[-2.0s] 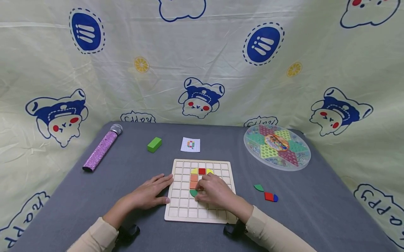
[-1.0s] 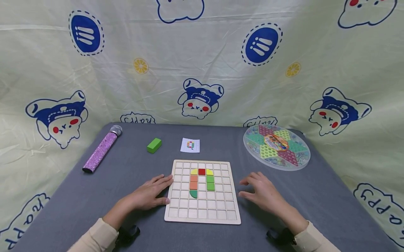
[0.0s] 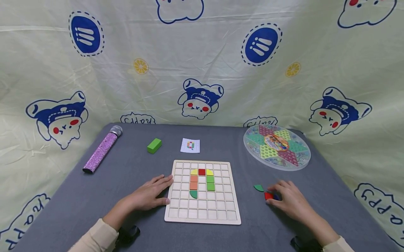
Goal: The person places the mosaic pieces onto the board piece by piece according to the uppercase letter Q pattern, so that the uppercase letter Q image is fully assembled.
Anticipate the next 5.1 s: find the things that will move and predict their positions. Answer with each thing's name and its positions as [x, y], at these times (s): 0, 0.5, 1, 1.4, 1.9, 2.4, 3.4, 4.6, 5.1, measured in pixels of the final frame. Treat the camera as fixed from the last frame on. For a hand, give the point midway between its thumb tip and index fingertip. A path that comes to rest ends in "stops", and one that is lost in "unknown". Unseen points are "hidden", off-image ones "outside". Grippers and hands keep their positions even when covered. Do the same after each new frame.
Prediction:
red square mosaic tile: [268, 197] [269, 197] [269, 196] [267, 197] [268, 198] [270, 205] [236, 197] [205, 194] [203, 195]
blue semicircle mosaic tile: [276, 197] [276, 197] [276, 197] [276, 197] [276, 198] [278, 205] hidden [274, 207] [274, 207]
right hand: [272, 196] [274, 197] [275, 198] [273, 198] [274, 198] [275, 205] [243, 197] [213, 194] [211, 194]

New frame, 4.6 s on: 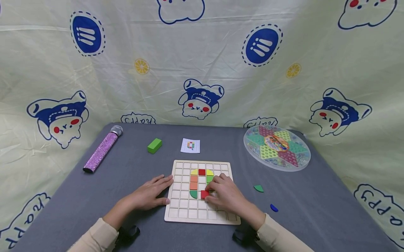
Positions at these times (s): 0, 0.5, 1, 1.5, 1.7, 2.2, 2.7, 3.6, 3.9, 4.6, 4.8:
green quarter-circle mosaic tile: [259, 188] [259, 188] [259, 188] [259, 188] [259, 188] [259, 188] [259, 188] [256, 183] [255, 182] [254, 181] [252, 181]
right hand: [213, 194] [211, 194] [210, 194] [215, 192] [222, 190] [244, 190] [260, 194] [264, 185] [261, 181] [258, 180] [256, 180]

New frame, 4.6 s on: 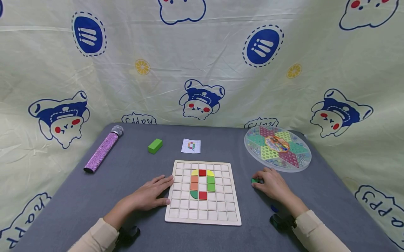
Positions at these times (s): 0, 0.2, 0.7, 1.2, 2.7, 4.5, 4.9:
green quarter-circle mosaic tile: [255, 181] [252, 181] [242, 187] [227, 193] [211, 195] stops
right hand: [258, 181] [256, 181] [246, 187] [232, 193] [216, 194] [228, 192] [239, 194]

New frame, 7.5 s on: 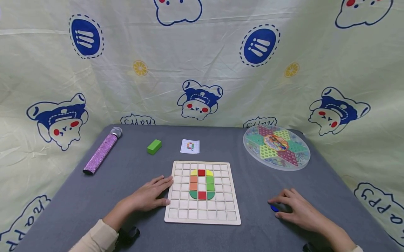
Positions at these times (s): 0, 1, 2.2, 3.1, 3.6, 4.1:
blue semicircle mosaic tile: [275, 209] [274, 209] [236, 199] [213, 203] [210, 205] hidden
right hand: [276, 206] [279, 207] [241, 198] [219, 201] [217, 203] unknown

